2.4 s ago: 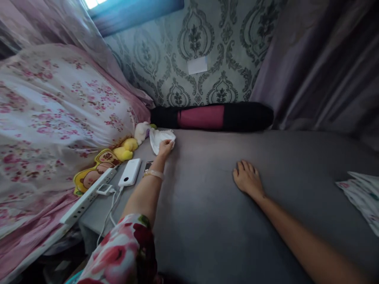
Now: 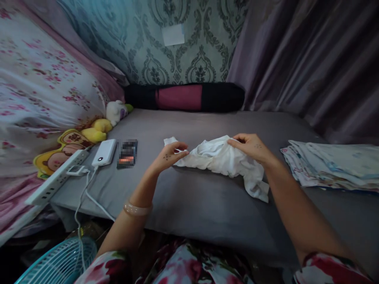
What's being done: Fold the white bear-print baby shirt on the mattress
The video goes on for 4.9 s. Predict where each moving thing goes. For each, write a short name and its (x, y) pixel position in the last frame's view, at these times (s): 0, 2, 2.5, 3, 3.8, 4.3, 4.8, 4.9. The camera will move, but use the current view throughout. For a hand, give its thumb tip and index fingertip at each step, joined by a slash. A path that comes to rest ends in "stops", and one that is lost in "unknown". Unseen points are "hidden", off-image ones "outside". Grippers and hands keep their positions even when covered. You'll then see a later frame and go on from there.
white bear-print baby shirt: (218, 158) (213, 110) (217, 126) (216, 119) (220, 89) (208, 155) (205, 164) (204, 165)
left hand: (189, 152)/(189, 148) (188, 68)/(184, 71) (197, 80)/(196, 84) (199, 84)/(193, 88) (192, 67)/(195, 71) (188, 100)/(188, 103) (194, 132)/(193, 133) (196, 133)/(193, 133)
right hand: (227, 141)/(228, 143) (246, 66)/(248, 75) (245, 86)/(242, 90) (246, 85)/(248, 88) (257, 61)/(251, 70) (233, 103)/(231, 108) (221, 133)/(220, 135) (221, 134)/(220, 136)

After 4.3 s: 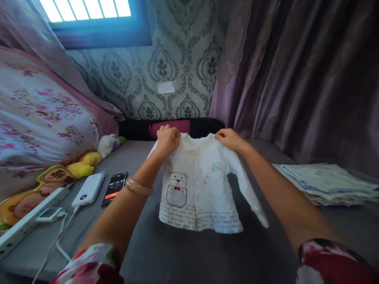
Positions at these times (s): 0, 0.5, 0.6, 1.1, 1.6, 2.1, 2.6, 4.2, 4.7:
white bear-print baby shirt: (198, 181) (197, 192) (196, 193) (197, 196) (195, 183) (193, 175) (195, 176) (191, 172) (191, 172)
left hand: (179, 134)/(178, 136) (184, 160)/(184, 161) (186, 160)/(184, 161) (187, 161)/(185, 162) (186, 153)/(184, 154) (185, 148)/(182, 150) (184, 150)/(183, 151) (211, 160)/(212, 157) (214, 161)/(212, 155)
right hand: (215, 135)/(214, 139) (209, 159)/(208, 162) (209, 160)/(208, 162) (204, 162)/(205, 163) (203, 154)/(203, 155) (201, 149)/(202, 151) (202, 150)/(203, 150) (244, 162)/(243, 162) (245, 162)/(247, 163)

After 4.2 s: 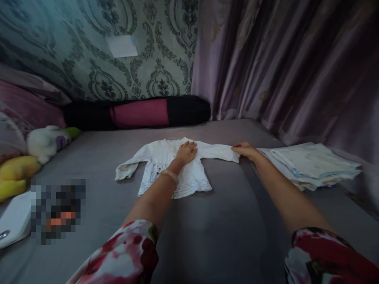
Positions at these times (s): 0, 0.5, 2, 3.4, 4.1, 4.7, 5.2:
left hand: (196, 150)/(197, 145) (199, 150)/(196, 143) (198, 152)/(195, 145) (188, 172)/(180, 161) (123, 167)/(115, 167) (120, 168)/(121, 166) (112, 154)/(114, 154)
right hand: (232, 148)/(231, 148) (233, 148)/(235, 148) (214, 149)/(216, 145) (177, 144)/(184, 139) (155, 149)/(158, 142) (153, 148)/(156, 142) (151, 148)/(156, 143)

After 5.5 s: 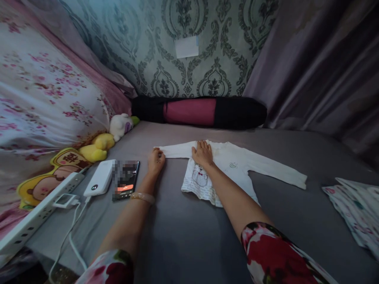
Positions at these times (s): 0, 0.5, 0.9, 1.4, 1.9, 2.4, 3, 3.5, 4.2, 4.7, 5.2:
left hand: (162, 154)/(164, 153) (165, 156)/(169, 150) (163, 155)/(164, 145) (169, 153)/(170, 152) (169, 154)/(170, 152) (170, 158)/(168, 153) (190, 193)/(186, 183) (191, 182)/(187, 178) (178, 185)/(185, 177) (207, 203)/(212, 198) (212, 191)/(208, 197)
right hand: (194, 148)/(198, 142) (171, 153)/(171, 147) (184, 149)/(185, 144) (195, 148)/(201, 141) (197, 146)/(199, 143) (259, 175)/(254, 171) (249, 205)/(248, 191) (248, 197)/(250, 189) (257, 205)/(242, 190) (224, 209)/(219, 202) unknown

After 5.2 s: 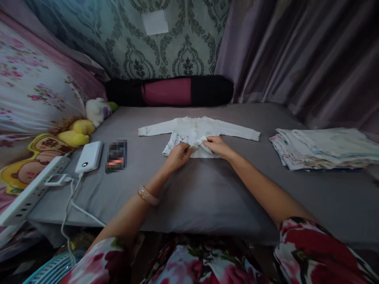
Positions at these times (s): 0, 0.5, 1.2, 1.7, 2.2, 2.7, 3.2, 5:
left hand: (192, 149)/(189, 155) (192, 158)/(195, 159) (200, 157)/(203, 149) (199, 158)/(201, 149) (199, 157)/(193, 148) (176, 147)/(174, 145) (168, 148)/(166, 150) (162, 146)/(163, 146)

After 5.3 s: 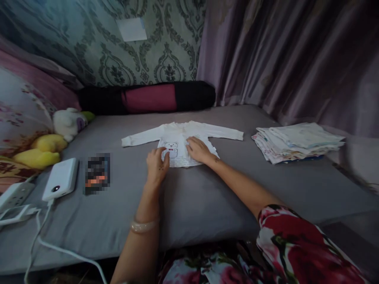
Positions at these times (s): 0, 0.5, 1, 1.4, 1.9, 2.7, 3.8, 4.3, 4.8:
left hand: (168, 154)/(168, 150) (183, 161)/(185, 160) (182, 162)/(185, 157) (182, 162)/(185, 158) (182, 162)/(185, 158) (185, 147)/(186, 150) (209, 138)/(202, 127) (188, 134)/(185, 127) (176, 140)/(174, 132)
right hand: (187, 147)/(184, 142) (186, 159)/(185, 150) (189, 182)/(185, 167) (210, 149)/(207, 153) (243, 137)/(243, 136) (235, 129)/(235, 127) (215, 109)/(213, 105) (202, 116)/(203, 115) (179, 127)/(176, 123)

